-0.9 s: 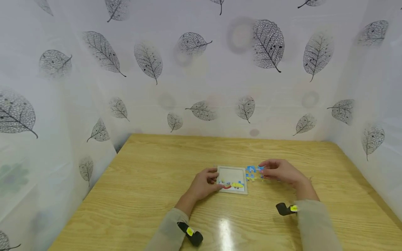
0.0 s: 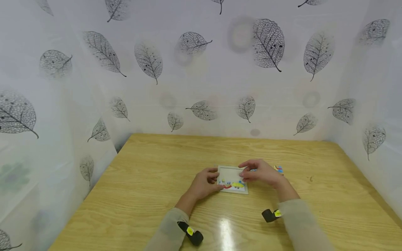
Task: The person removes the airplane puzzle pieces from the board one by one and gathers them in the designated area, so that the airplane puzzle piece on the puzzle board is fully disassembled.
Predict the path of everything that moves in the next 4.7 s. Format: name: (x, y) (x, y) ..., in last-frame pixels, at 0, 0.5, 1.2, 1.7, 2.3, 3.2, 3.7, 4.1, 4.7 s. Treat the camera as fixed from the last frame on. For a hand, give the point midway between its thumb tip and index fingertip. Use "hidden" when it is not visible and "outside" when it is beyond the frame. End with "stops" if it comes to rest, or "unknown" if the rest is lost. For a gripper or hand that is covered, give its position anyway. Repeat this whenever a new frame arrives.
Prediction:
white puzzle piece with red patch: (223, 185) (223, 185) (221, 184) (222, 184) (228, 185) (246, 180) (252, 187) (252, 189) (253, 190)
right hand: (239, 172) (228, 180) (225, 184) (224, 182) (231, 181) (249, 181) (255, 185) (255, 186) (246, 181)

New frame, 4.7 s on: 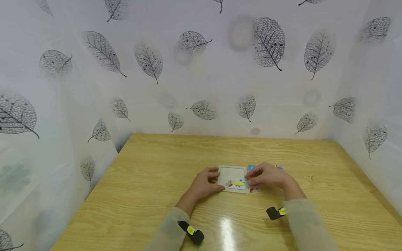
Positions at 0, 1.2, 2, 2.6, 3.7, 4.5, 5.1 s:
white, red and yellow puzzle piece: (232, 184) (232, 184) (238, 183) (253, 183) (269, 188) stops
right hand: (247, 181) (235, 183) (241, 181) (256, 182) (272, 189) (255, 179) (241, 183)

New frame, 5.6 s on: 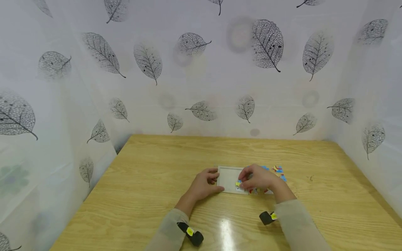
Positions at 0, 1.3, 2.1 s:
white, yellow and blue puzzle piece: (239, 185) (262, 180) (280, 187)
right hand: (240, 185) (263, 180) (281, 186)

